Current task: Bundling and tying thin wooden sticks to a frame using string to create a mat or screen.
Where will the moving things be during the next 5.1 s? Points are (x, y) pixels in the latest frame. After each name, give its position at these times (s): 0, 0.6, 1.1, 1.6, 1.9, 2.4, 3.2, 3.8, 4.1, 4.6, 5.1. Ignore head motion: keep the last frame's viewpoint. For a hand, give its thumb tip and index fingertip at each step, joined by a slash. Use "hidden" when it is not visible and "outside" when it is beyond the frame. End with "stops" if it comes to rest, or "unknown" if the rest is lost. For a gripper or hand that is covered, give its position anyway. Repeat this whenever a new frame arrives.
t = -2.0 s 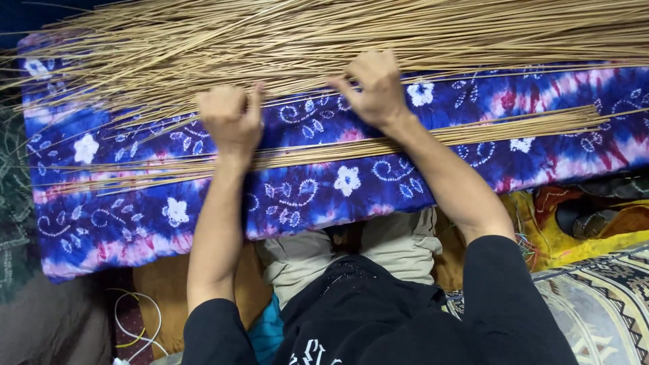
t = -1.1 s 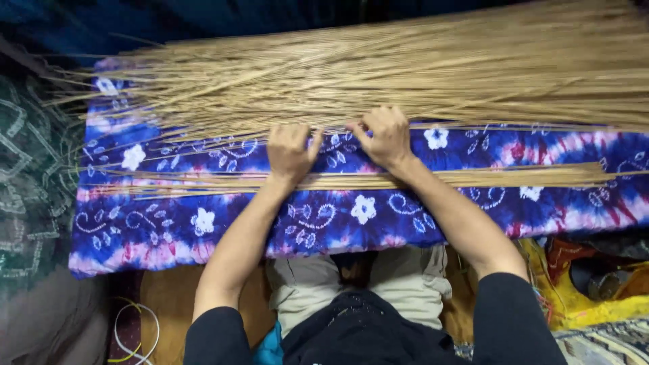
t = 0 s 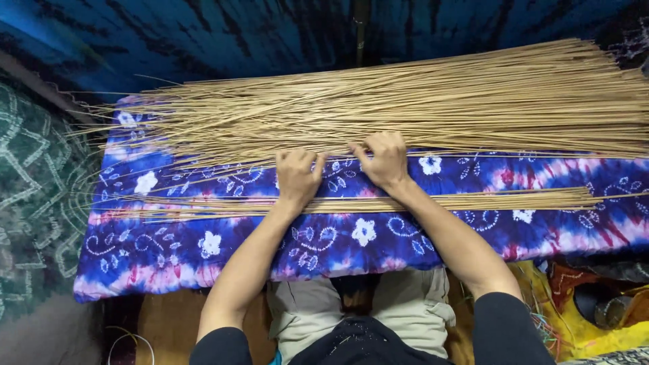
thin wooden stick: hidden hidden (378, 155) (387, 168) (379, 186) (379, 188) hidden hidden hidden hidden hidden
thin wooden stick: hidden hidden hidden hidden hidden hidden hidden hidden hidden (379, 160) (373, 212)
left hand: (326, 154)/(316, 162) (321, 151)/(308, 155) (317, 148)/(312, 149) (334, 168)/(330, 159) (338, 185)/(339, 184) (328, 186)/(329, 186) (314, 190)/(313, 177) (334, 148)/(332, 137) (333, 145)/(331, 134) (320, 149)/(314, 149) (313, 229)/(307, 231)
right hand: (350, 145)/(364, 151) (362, 141)/(378, 144) (430, 140)/(447, 147) (424, 174)/(441, 175) (447, 187)/(465, 191) (452, 192)/(467, 197) (442, 186)/(451, 181) (410, 146)/(414, 144) (417, 140)/(414, 141) (432, 153)/(435, 152) (439, 202)/(446, 202)

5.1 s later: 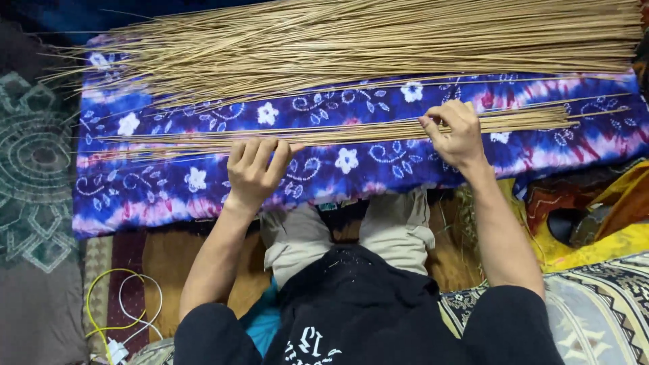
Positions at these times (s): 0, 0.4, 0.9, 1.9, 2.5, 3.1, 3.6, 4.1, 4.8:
thin wooden stick: hidden hidden hidden hidden (363, 83) (361, 80) (368, 92) (395, 83) (368, 95)
left hand: (290, 140)/(285, 143) (271, 125)/(262, 129) (268, 123)/(258, 132) (304, 125)/(298, 117) (304, 95)/(305, 88) (299, 84)/(296, 81) (255, 100)/(251, 103) (283, 133)/(281, 135) (248, 185)/(252, 190)
right hand: (421, 116)/(427, 117) (421, 111)/(425, 110) (411, 112)/(416, 113) (403, 118)/(405, 106) (410, 86)/(410, 83) (411, 76)/(412, 73) (426, 85)/(428, 86) (366, 93)/(386, 86) (306, 143)/(324, 137)

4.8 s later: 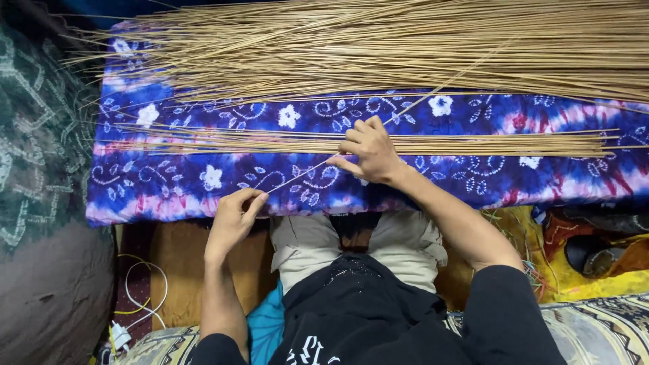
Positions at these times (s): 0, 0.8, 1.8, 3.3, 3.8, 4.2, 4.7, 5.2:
thin wooden stick: (396, 117) (420, 114) (427, 115) (439, 110) (433, 104) (433, 114) (409, 124) (408, 126)
left hand: (264, 197)/(267, 202) (295, 212)/(307, 204) (298, 222)/(308, 216) (326, 188)/(333, 188) (331, 193)/(337, 188) (320, 181)/(325, 177) (339, 172)/(339, 172) (321, 172)/(326, 172)
right hand: (327, 159)/(345, 154) (322, 188)/(331, 183) (327, 194)/(333, 189) (376, 147)/(375, 146) (376, 144)/(377, 135) (379, 139)/(383, 132) (377, 136)/(380, 130) (396, 126)/(396, 121)

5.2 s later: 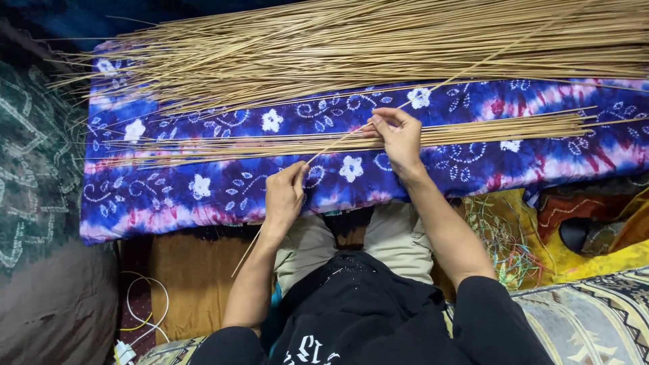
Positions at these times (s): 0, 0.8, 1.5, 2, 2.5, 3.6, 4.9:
thin wooden stick: (385, 115) (363, 140) (347, 154) (341, 161) (343, 157) (318, 168) (276, 176)
left hand: (304, 167)/(310, 166) (321, 171)/(326, 168) (317, 171)/(321, 172) (321, 171)/(323, 172) (336, 163)/(340, 164) (339, 168)/(338, 174) (354, 168)/(349, 176)
right hand: (375, 116)/(375, 111) (391, 114)/(389, 106) (382, 132)/(381, 124) (399, 130)/(399, 121) (393, 147)/(393, 139) (427, 140)/(425, 131) (401, 159)/(396, 168)

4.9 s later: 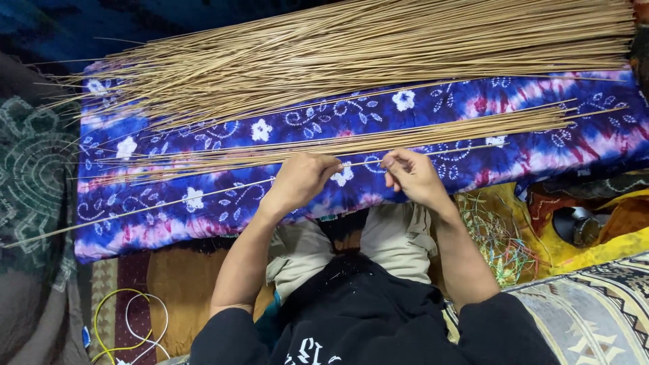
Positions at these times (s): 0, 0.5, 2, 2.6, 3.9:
thin wooden stick: (262, 181) (285, 180) (321, 167) (385, 145) (367, 145)
left hand: (337, 169)/(334, 177) (326, 169)/(328, 173) (335, 171)/(337, 167) (279, 160)/(288, 161) (266, 159)/(274, 154)
right hand: (384, 157)/(380, 166) (411, 148)/(405, 161) (386, 166)/(385, 168) (454, 137)/(447, 137) (447, 131)/(441, 130)

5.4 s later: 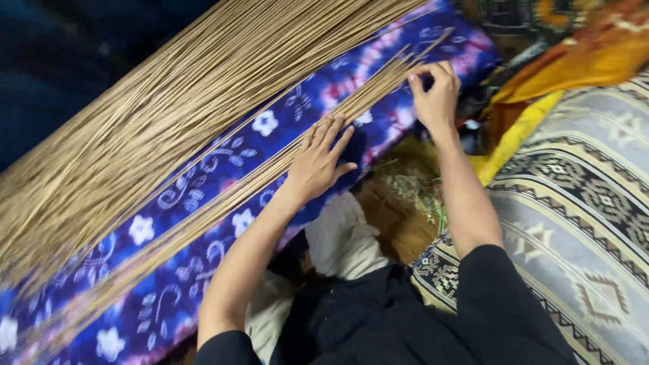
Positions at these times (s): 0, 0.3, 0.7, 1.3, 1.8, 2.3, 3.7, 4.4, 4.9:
thin wooden stick: hidden hidden hidden hidden hidden hidden (198, 145) (216, 154) (233, 172)
left hand: (355, 166)/(349, 126) (381, 147)/(367, 101) (381, 149)/(365, 105) (318, 150)/(303, 115) (131, 204)/(136, 201) (134, 200)/(110, 190) (104, 216)/(102, 229) (139, 228)/(138, 235) (149, 334)/(154, 330)
right hand: (412, 79)/(416, 76) (427, 49)/(437, 37) (410, 54)/(423, 48) (325, 95)/(336, 71) (210, 133)/(215, 133) (204, 132)/(204, 131) (198, 140)/(198, 137) (172, 204)/(175, 202) (187, 256)/(187, 257)

